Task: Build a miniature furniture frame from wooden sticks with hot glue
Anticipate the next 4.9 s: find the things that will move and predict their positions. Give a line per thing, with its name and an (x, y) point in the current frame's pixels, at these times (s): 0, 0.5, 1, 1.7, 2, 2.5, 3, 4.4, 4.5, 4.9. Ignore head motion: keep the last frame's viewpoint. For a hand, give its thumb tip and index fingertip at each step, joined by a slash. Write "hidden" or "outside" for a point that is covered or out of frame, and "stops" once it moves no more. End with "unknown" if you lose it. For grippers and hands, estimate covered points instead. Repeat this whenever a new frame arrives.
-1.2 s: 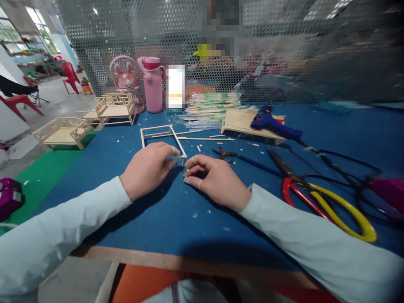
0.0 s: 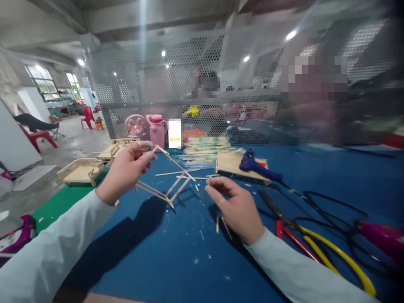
wooden stick frame: (164, 177) (160, 171) (177, 189) (172, 191) (170, 192) (169, 191) (179, 193) stops
short wooden stick: (203, 179) (199, 178) (196, 201) (185, 206) (184, 202) (183, 202) (189, 204) stops
left hand: (154, 153)/(156, 147) (166, 180)/(165, 165) (171, 196)/(172, 179) (181, 215)/(179, 201) (177, 207)/(178, 200) (178, 206)/(176, 202) (179, 207)/(179, 205) stops
right hand: (207, 186)/(207, 186) (211, 182)/(207, 182) (203, 201)/(199, 200) (196, 206)/(191, 208) (195, 201)/(191, 204) (191, 201)/(189, 204) (189, 203)/(198, 199) (193, 205)/(193, 218) (193, 205)/(192, 216) (191, 204)/(191, 215)

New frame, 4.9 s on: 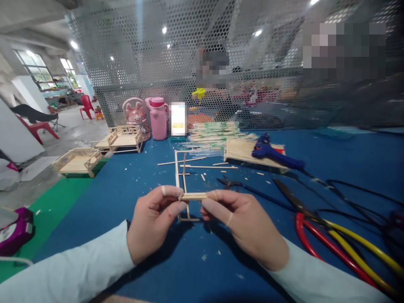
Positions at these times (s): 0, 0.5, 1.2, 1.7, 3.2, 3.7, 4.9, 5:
wooden stick frame: (182, 183) (182, 184) (184, 184) (173, 176) stops
short wooden stick: (194, 198) (193, 197) (192, 199) (207, 182) (214, 234) (223, 244) (222, 259) (213, 230)
blue-handled cutting pliers: (240, 185) (240, 185) (240, 185) (240, 185) (240, 185) (239, 193) (373, 238) (323, 217)
left hand: (184, 203)/(183, 198) (184, 202)/(183, 197) (181, 202)/(180, 198) (174, 188)/(169, 174) (215, 240)/(227, 237) (224, 251)/(233, 261) (243, 275)/(247, 295) (224, 235)/(231, 251)
right hand: (199, 198)/(198, 209) (199, 199)/(198, 212) (196, 202)/(190, 206) (213, 183)/(215, 187) (231, 219)/(256, 247) (238, 210)/(249, 216) (274, 270)/(245, 216) (283, 266)/(263, 203)

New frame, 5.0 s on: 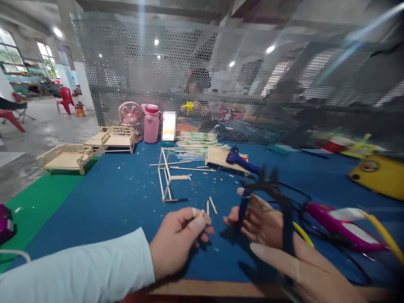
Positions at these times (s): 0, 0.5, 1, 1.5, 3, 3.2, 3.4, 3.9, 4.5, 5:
short wooden stick: (201, 215) (202, 218) (203, 221) (203, 223) (202, 218) (203, 219) (204, 219) (203, 224) stops
blue-handled cutting pliers: (268, 199) (227, 228) (229, 233) (230, 232) (228, 230) (230, 236) (231, 236) (229, 230) stops
left hand: (209, 216)/(213, 229) (212, 220)/(208, 236) (209, 223)/(207, 242) (211, 224)/(208, 243) (209, 218)/(208, 239) (210, 220)/(208, 242) (212, 222)/(213, 237) (206, 224)/(206, 250) (206, 225)/(207, 251) (207, 224)/(209, 251)
right hand: (245, 234)/(234, 195) (255, 261)/(220, 212) (257, 256)/(224, 212) (258, 263)/(224, 215) (260, 264)/(220, 224) (270, 287)/(220, 252) (267, 286)/(216, 231) (279, 268)/(231, 212) (277, 262)/(230, 206) (270, 262)/(227, 210)

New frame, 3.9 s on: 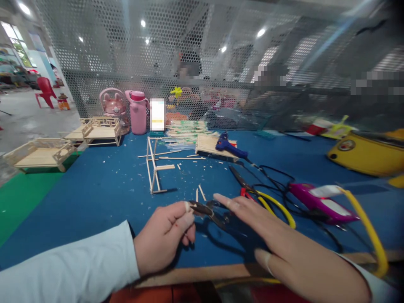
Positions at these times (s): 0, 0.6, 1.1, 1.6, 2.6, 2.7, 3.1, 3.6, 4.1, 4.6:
short wooden stick: (190, 211) (190, 211) (190, 213) (195, 214) (189, 204) (189, 203) (188, 210) (192, 216) (190, 218) (194, 219)
blue-handled cutting pliers: (215, 215) (212, 215) (215, 218) (221, 181) (205, 172) stops
red and yellow scissors: (251, 191) (251, 191) (251, 191) (251, 191) (254, 196) (266, 202) (221, 219) (217, 222) (217, 224) (220, 231)
left hand: (193, 211)/(193, 237) (193, 212)/(194, 238) (194, 211)/(196, 237) (199, 215)/(205, 226) (197, 205)/(199, 213) (196, 203)/(199, 212) (199, 209)/(198, 220) (197, 213)/(205, 223) (199, 215)/(202, 230) (195, 219)/(195, 242)
right hand: (263, 246)/(218, 197) (262, 241)/(217, 191) (255, 241)/(214, 195) (232, 204)/(223, 182) (259, 196)/(251, 186) (260, 203)/(251, 192) (212, 233)/(208, 213) (210, 241)/(206, 217) (204, 246)/(203, 215) (214, 236)/(208, 227)

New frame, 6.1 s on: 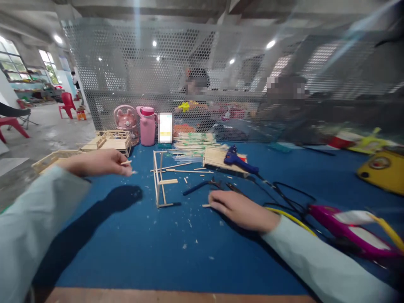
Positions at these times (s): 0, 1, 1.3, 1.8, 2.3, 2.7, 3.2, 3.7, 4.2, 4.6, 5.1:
short wooden stick: hidden hidden (205, 232) (193, 215) (184, 193) (179, 195) (174, 187) stops
short wooden stick: (163, 181) (210, 202) (209, 203) hidden hidden hidden hidden hidden hidden hidden hidden
pointed wooden stick: (208, 205) (204, 214) stops
right hand: (209, 198)/(213, 206) (212, 195)/(215, 201) (211, 197)/(206, 195) (191, 213)/(192, 218) (192, 189)/(183, 188) (186, 191)/(183, 196) (179, 186)/(172, 188) (176, 185)/(170, 187) (177, 182)/(182, 199) (175, 187)/(178, 201) (173, 186)/(178, 202)

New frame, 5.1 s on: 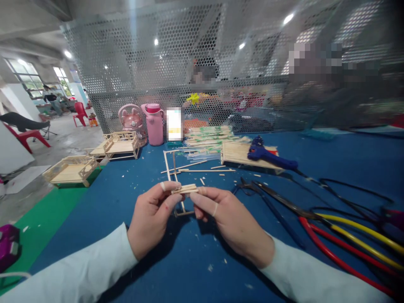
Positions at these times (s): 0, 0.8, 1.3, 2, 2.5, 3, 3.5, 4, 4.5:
wooden stick frame: (173, 181) (174, 181) (173, 180) (181, 182) (184, 183) (184, 182) (177, 178) (174, 177) (175, 185)
short wooden stick: (187, 191) (187, 191) (189, 190) (188, 191) (192, 193) (190, 192) (234, 178) (219, 209) (230, 232)
left hand: (180, 194)/(182, 190) (181, 197)/(183, 188) (181, 197)/(184, 186) (181, 194)/(185, 185) (180, 191)/(183, 184) (184, 200)/(185, 184) (175, 191)/(170, 167) (178, 197)/(163, 169) (177, 199)/(182, 185)
right hand: (187, 192)/(195, 212) (189, 191)/(194, 210) (190, 189)/(198, 210) (187, 192)/(197, 213) (187, 195)/(197, 216) (190, 193)/(198, 212) (235, 177)/(237, 185) (217, 209)/(217, 216) (224, 230)/(224, 238)

